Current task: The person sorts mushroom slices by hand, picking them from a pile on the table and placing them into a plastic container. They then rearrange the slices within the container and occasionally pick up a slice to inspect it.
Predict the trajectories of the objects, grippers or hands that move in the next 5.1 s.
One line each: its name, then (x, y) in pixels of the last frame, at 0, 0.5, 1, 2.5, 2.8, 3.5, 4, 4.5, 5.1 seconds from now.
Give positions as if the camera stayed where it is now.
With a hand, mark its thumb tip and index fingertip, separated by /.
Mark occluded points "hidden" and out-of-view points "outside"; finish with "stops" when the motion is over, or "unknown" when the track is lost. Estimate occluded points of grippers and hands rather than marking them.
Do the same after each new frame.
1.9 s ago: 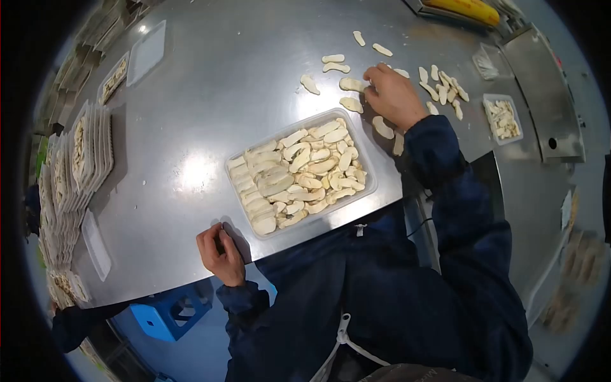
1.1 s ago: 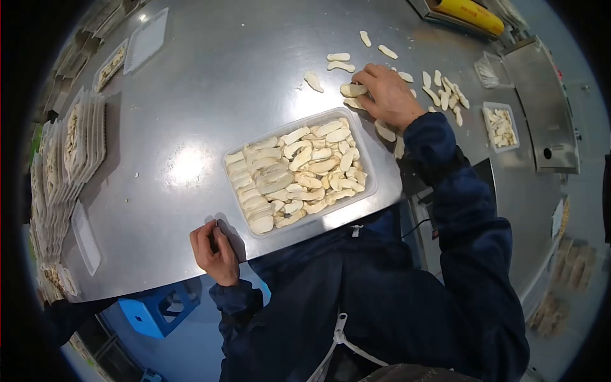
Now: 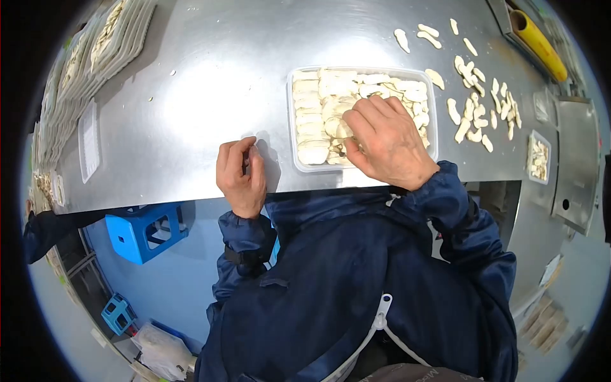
thin gray-edged mushroom slice: hidden hidden hidden (474, 136) (464, 141) stops
right hand: (354, 138)/(359, 130) (354, 140)/(351, 124) (510, 128)/(513, 126) (488, 141)/(491, 137) (471, 157)/(475, 152) (466, 151)/(469, 144) (468, 153)/(474, 147) (466, 152)/(472, 140) (468, 153)/(474, 142)

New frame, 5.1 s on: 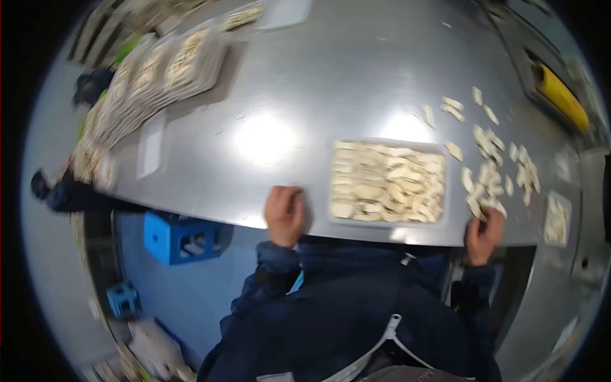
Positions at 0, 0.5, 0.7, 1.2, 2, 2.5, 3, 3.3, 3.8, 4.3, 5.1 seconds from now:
thin gray-edged mushroom slice: (475, 209) (476, 209) (476, 210) (462, 204) (373, 199) (363, 199) (368, 202) stops
narrow white mushroom slice: hidden hidden hidden hidden hidden hidden hidden (500, 159) (500, 157) (484, 144) (485, 146)
right hand: (478, 219)/(484, 208) (476, 218)/(482, 210) (476, 219)/(482, 212) (468, 218)/(476, 209) (385, 205)/(384, 197) (375, 204)/(373, 197) (394, 202)/(394, 192) (512, 201)/(515, 197) (501, 165)/(503, 153) (511, 167)/(509, 163) (501, 161)/(497, 148)

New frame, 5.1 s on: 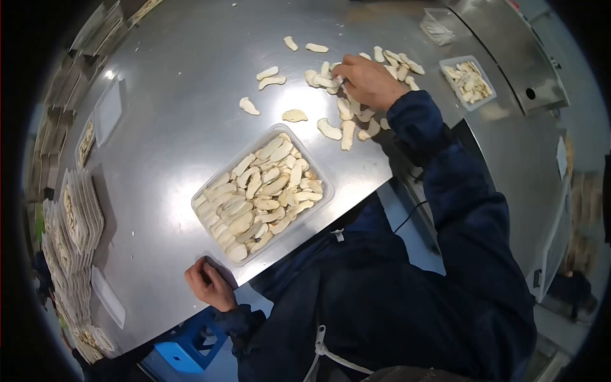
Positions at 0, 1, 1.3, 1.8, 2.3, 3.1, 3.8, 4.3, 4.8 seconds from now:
long pale mushroom slice: (347, 135) (348, 130) (354, 131) (340, 140) (322, 149) (269, 197) (254, 209) stops
left hand: (204, 265)/(202, 259) (203, 265)/(202, 258) (204, 266)/(202, 259) (204, 265)/(202, 258) (204, 266)/(201, 259) (206, 277)/(205, 270) (236, 248)/(230, 245) stops
right hand: (352, 81)/(340, 73) (343, 143)/(357, 133) (363, 142)/(367, 138) (356, 148)/(356, 136) (333, 162)/(331, 151) (272, 211)/(261, 211) (258, 218)/(251, 220) stops

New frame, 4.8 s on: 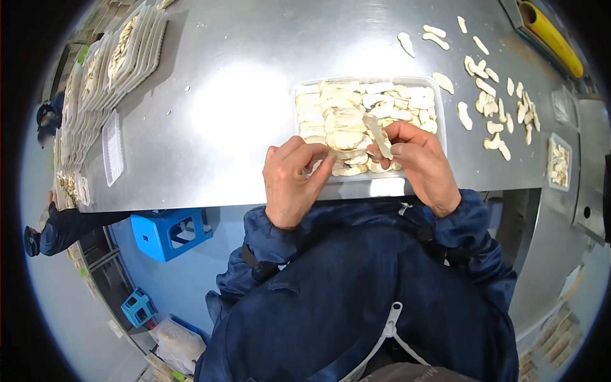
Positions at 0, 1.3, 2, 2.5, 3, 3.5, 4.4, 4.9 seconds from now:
thin gray-edged mushroom slice: (347, 154) (347, 153) (239, 152) (244, 152) (243, 152) (243, 147) (244, 147) (272, 167)
long pale mushroom slice: (378, 136) (376, 135) (380, 153) (374, 160) (366, 160) (362, 153) (338, 153) (353, 152)
left hand: (331, 160)/(325, 155) (329, 159)/(325, 154) (229, 167)/(229, 168) (237, 164)/(232, 167) (235, 166)/(230, 168) (234, 160)/(234, 161) (236, 161)/(235, 161) (259, 179)/(257, 175)
right hand: (393, 147)/(374, 140) (391, 145)/(374, 141) (405, 164)/(406, 151) (399, 170)/(399, 156) (390, 166)/(389, 152) (387, 158)/(385, 148) (365, 154)/(356, 142) (404, 194)/(402, 171)

